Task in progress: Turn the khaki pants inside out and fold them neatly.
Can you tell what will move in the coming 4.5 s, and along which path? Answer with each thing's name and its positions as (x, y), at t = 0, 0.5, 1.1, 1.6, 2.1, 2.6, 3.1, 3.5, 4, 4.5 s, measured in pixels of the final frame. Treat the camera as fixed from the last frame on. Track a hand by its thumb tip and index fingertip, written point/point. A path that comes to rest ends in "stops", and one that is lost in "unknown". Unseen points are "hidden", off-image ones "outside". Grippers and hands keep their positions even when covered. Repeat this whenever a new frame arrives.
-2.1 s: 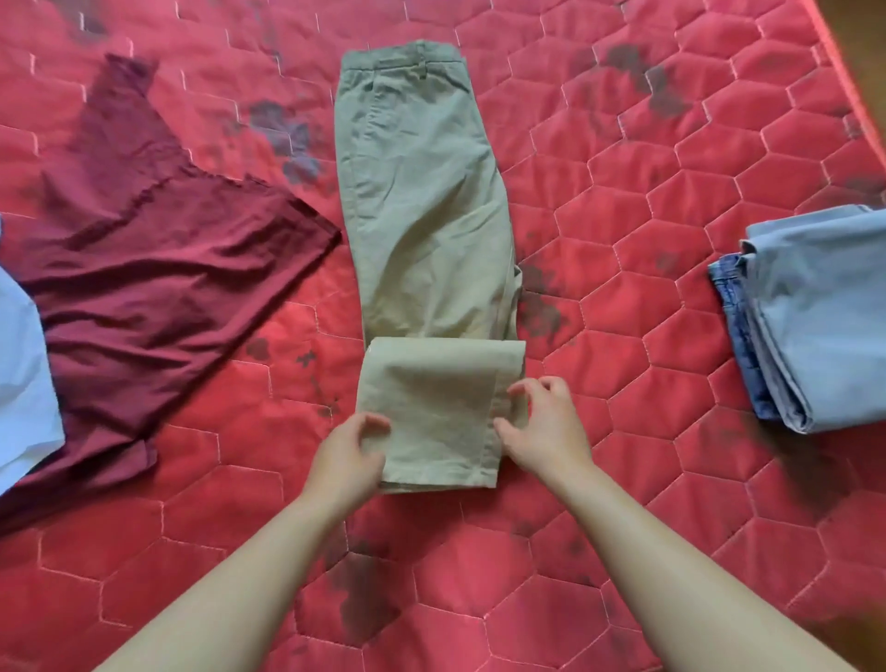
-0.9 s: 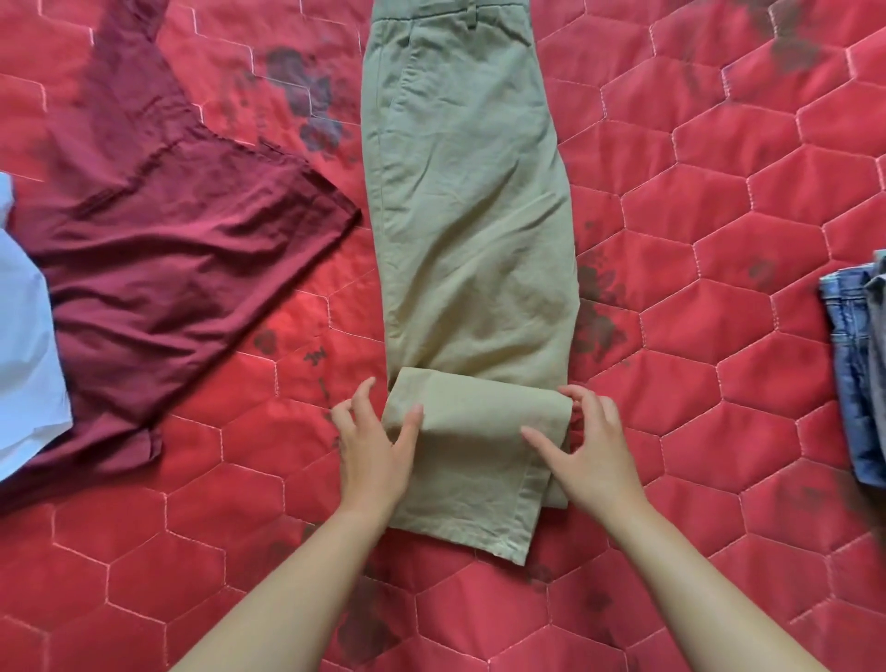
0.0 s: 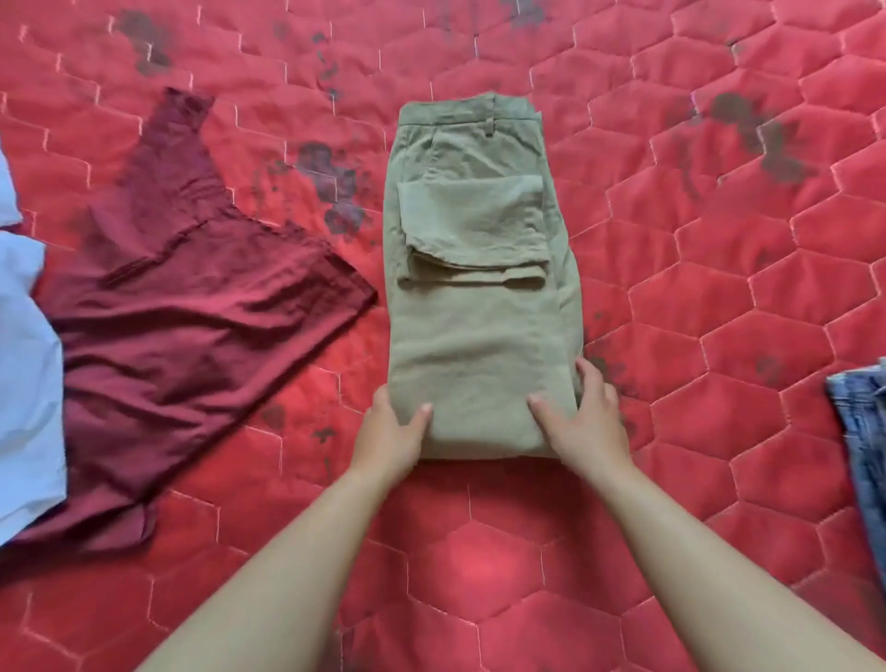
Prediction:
khaki pants: (482, 284) (502, 512) (501, 524) (499, 514) (504, 513) (505, 549) (508, 580) outside (520, 509) (506, 494)
left hand: (427, 408)/(403, 397) outside (489, 603)/(470, 548) (462, 527)/(463, 476) outside/(475, 650) outside outside outside (431, 454)/(378, 415) (480, 434)/(446, 383)
right hand: (532, 401)/(576, 359) outside/(634, 646) (511, 407)/(512, 388) (504, 430)/(502, 386) outside outside outside outside (565, 416)/(572, 385) (503, 418)/(497, 379)

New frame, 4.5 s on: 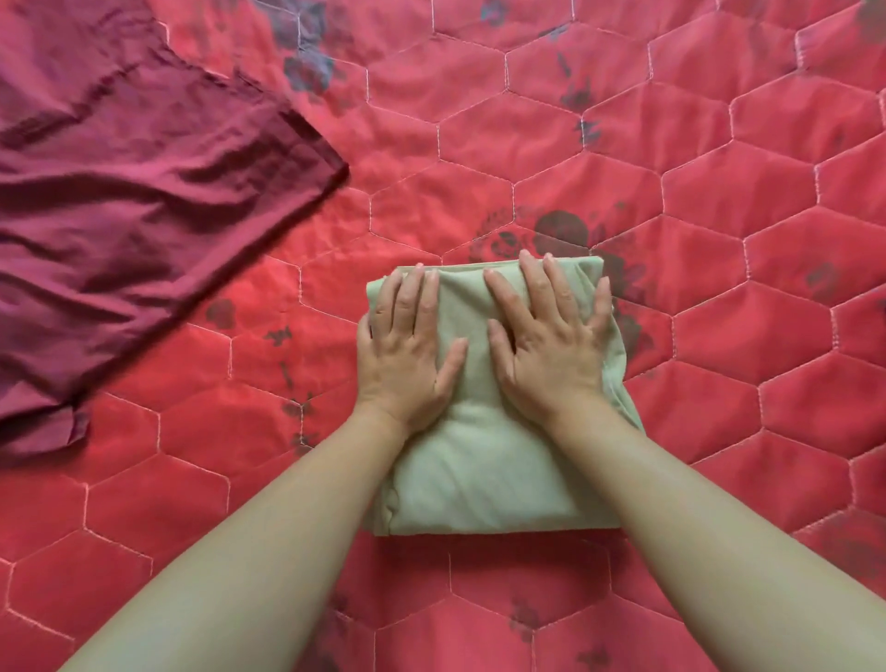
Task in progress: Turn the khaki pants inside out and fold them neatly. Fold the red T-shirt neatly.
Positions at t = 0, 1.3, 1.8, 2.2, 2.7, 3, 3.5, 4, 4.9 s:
khaki pants: (491, 409) outside outside outside outside stops
dark red short-sleeved shirt: (125, 208) (125, 208) (125, 208) (125, 208) (125, 208) (125, 208) (125, 208) (125, 208) (357, 239)
left hand: (464, 338)/(428, 280) outside outside outside outside outside (128, 554)/(154, 453) outside (105, 363)/(130, 315)
right hand: (493, 321)/(490, 276) outside outside outside outside outside (198, 523)/(250, 431) (62, 381)/(61, 326) (178, 374)/(184, 354)

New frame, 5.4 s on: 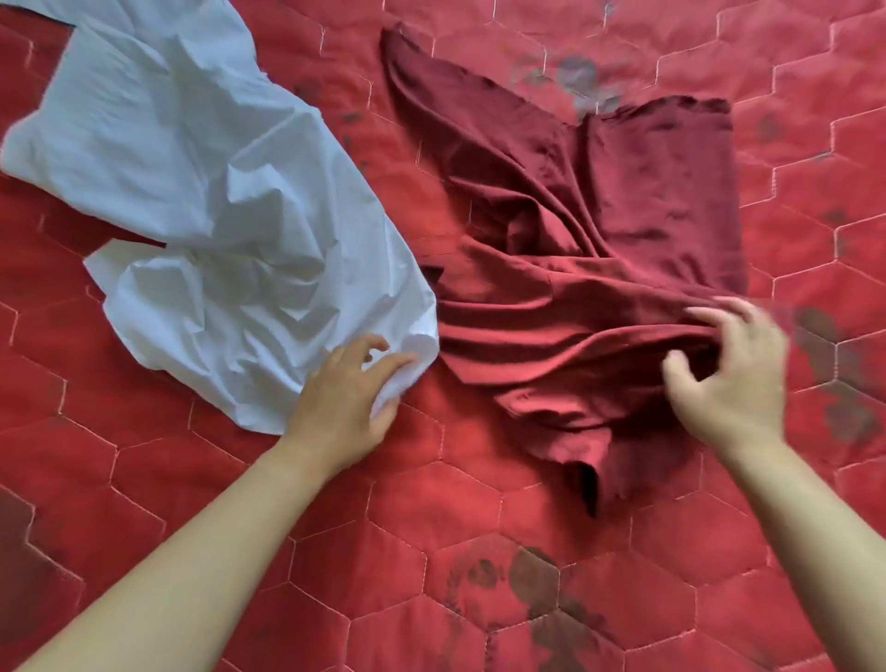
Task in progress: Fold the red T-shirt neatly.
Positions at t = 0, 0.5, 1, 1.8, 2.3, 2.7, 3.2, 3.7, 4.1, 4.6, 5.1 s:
dark red short-sleeved shirt: (588, 284) (583, 276) (580, 295) outside hidden hidden hidden hidden hidden hidden hidden
white shirt: (228, 215) (259, 235) stops
left hand: (389, 397)/(407, 358) (540, 444)/(557, 410) (579, 501)/(593, 486) unknown
right hand: (675, 352)/(686, 316) (614, 473)/(622, 445) (734, 496)/(721, 465) unknown

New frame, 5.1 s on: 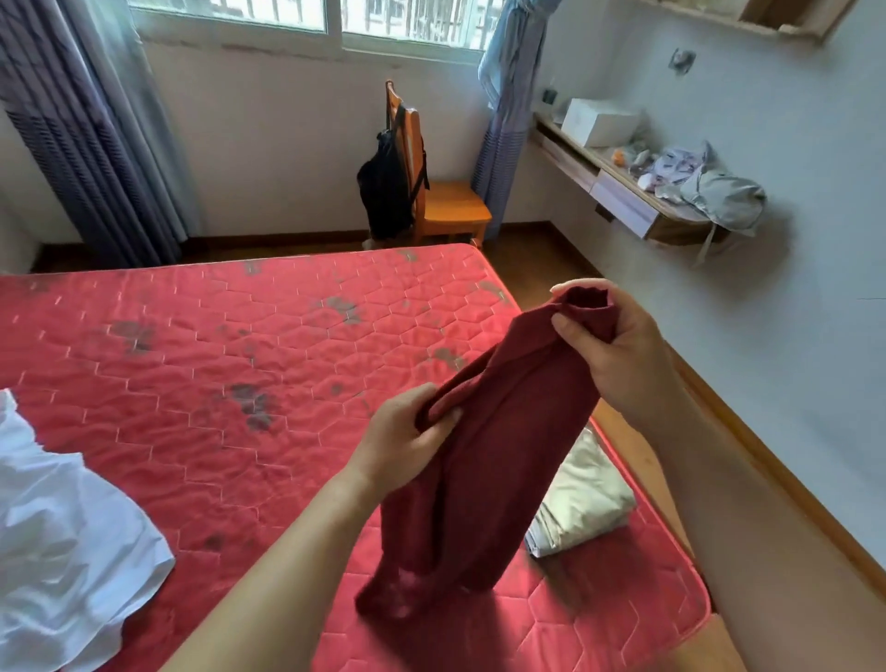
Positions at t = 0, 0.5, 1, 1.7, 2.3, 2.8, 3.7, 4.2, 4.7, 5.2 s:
dark red short-sleeved shirt: (485, 457) (476, 457) (437, 431) (333, 544) (294, 518) (294, 518) (314, 548) (314, 526) (324, 522) (331, 530)
left hand: (454, 413)/(444, 424) (399, 444)/(401, 441) (336, 420)/(343, 414) (235, 545)/(244, 535) (252, 517)/(247, 503) (267, 625)/(247, 609) outside/(261, 657) (315, 628)/(295, 594) (274, 668)/(248, 659) (277, 628)/(272, 652)
right hand: (549, 317)/(551, 294) (542, 312)/(554, 298) (527, 244)/(541, 227) (389, 414)/(391, 401) (315, 492)/(320, 471) (372, 578)/(394, 538) outside outside/(349, 633) (390, 549)/(387, 550) (388, 526)/(381, 522)

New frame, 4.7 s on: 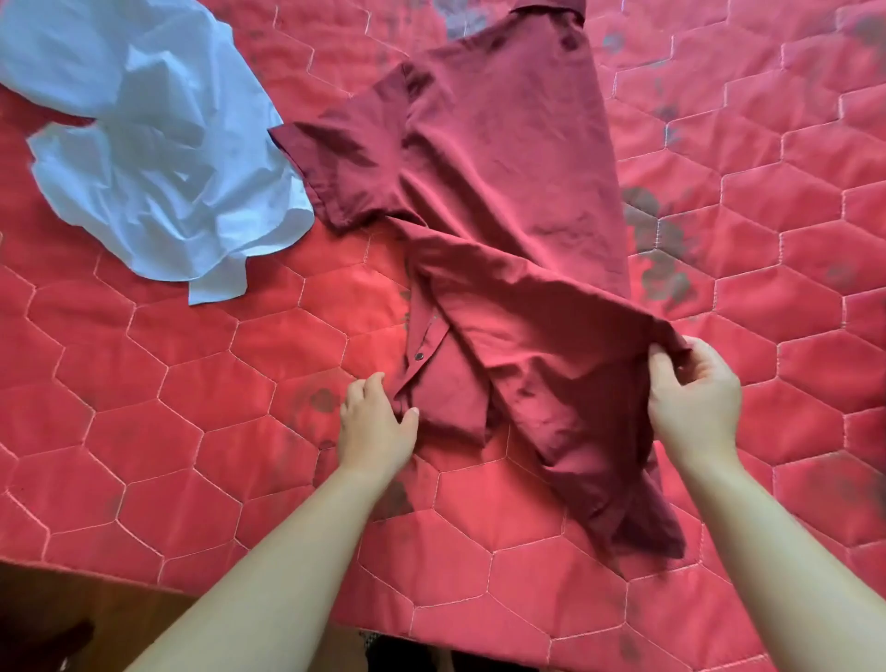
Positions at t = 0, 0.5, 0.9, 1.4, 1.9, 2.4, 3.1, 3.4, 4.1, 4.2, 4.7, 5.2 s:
dark red short-sleeved shirt: (519, 263) (536, 272) (543, 268) (523, 254) (519, 245) (516, 248) (534, 272) (534, 272) (534, 272) (534, 272) (535, 226) (504, 267)
left hand: (411, 409)/(383, 380) (432, 369)/(416, 400) (533, 479)/(539, 460) (436, 383)/(396, 349) (459, 357)/(454, 350) (448, 376)/(438, 376) (327, 529)/(333, 518) (395, 413)/(380, 390) (352, 192)/(342, 182) (357, 150)/(348, 138) (343, 103)/(328, 102) (378, 185)/(378, 143)
right hand: (656, 344)/(648, 342) (756, 289)/(757, 269) (797, 277)/(790, 268) (687, 343)/(672, 333) (589, 439)/(579, 415) (627, 399)/(624, 392) (411, 518)/(415, 485) (560, 434)/(571, 404) (442, 195)/(446, 173) (438, 180)/(444, 153) (427, 164)/(450, 126) (516, 222)/(534, 198)

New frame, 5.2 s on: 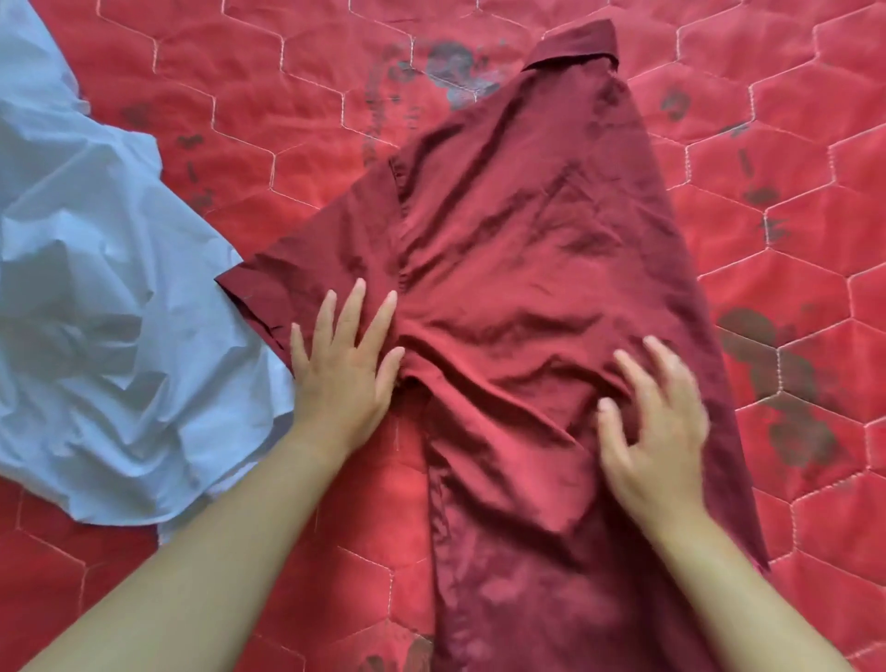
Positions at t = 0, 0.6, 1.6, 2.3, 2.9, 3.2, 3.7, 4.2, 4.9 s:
dark red short-sleeved shirt: (554, 360) (554, 360) (572, 415) (584, 400) (564, 332) (567, 341) (616, 440) (607, 453) (604, 445)
left hand: (398, 350)/(389, 293) (493, 562)/(483, 494) outside/(440, 623) (460, 487)/(456, 429) (351, 258)/(310, 208) (347, 276)/(322, 278) (575, 302)/(534, 298) (537, 419)/(534, 377) (475, 350)/(488, 343)
right hand: (605, 398)/(619, 352) (760, 533)/(783, 498) outside/(628, 641) (514, 469)/(513, 408) (449, 411)/(451, 348) (447, 415)/(449, 349) (718, 470)/(717, 412) (663, 418)/(659, 399) (690, 285)/(705, 249)

